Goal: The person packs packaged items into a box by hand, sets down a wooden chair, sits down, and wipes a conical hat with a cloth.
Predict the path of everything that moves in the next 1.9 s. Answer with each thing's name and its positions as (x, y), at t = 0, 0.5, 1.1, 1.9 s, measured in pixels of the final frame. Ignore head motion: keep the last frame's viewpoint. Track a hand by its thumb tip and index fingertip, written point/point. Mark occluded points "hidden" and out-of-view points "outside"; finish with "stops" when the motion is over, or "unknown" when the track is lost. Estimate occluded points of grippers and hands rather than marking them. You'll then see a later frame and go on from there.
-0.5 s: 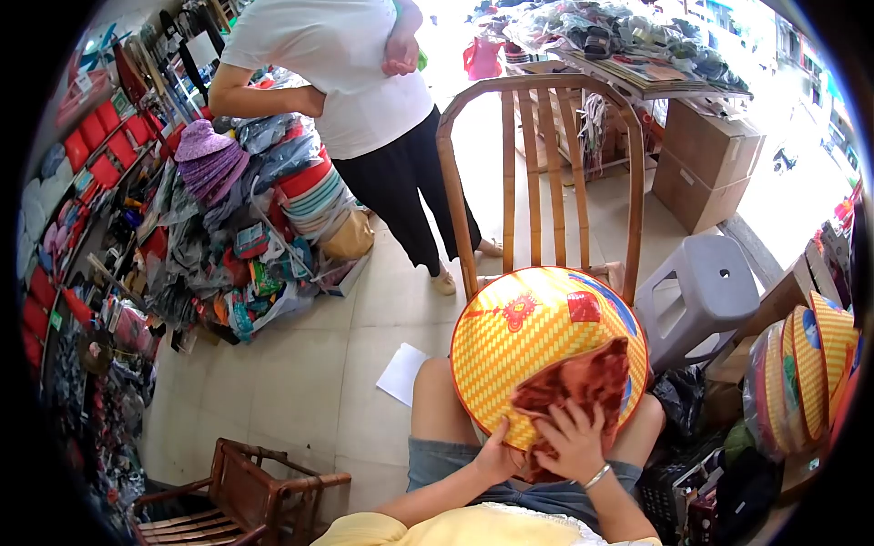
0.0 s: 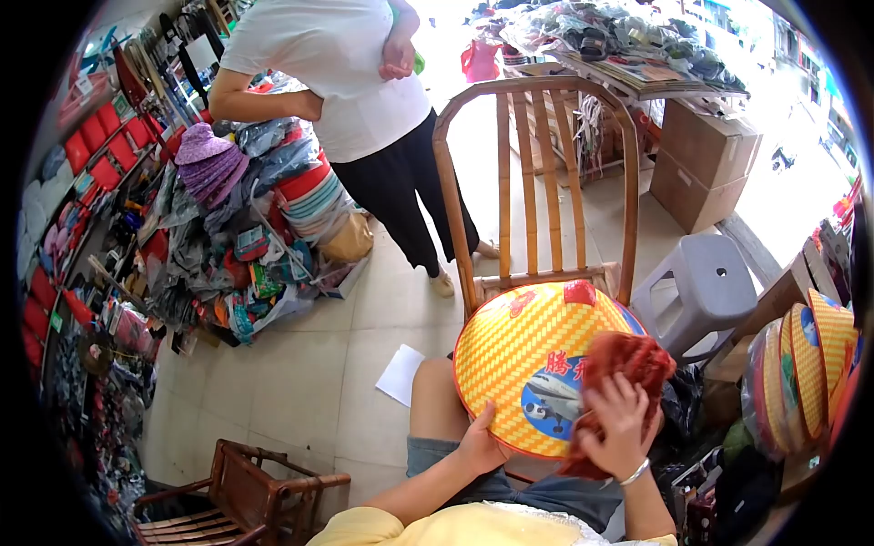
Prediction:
yellow conical hat: (549, 363) (544, 358) (539, 359) (531, 379)
dark red cloth: (623, 386) (640, 365) (643, 356) (642, 377)
left hand: (489, 403)/(520, 398) (478, 375)/(505, 375) (462, 393)/(475, 369) (445, 420)/(468, 386)
right hand: (583, 431)/(590, 396) (626, 409)/(625, 394) (631, 402)/(631, 384) (625, 418)/(630, 399)

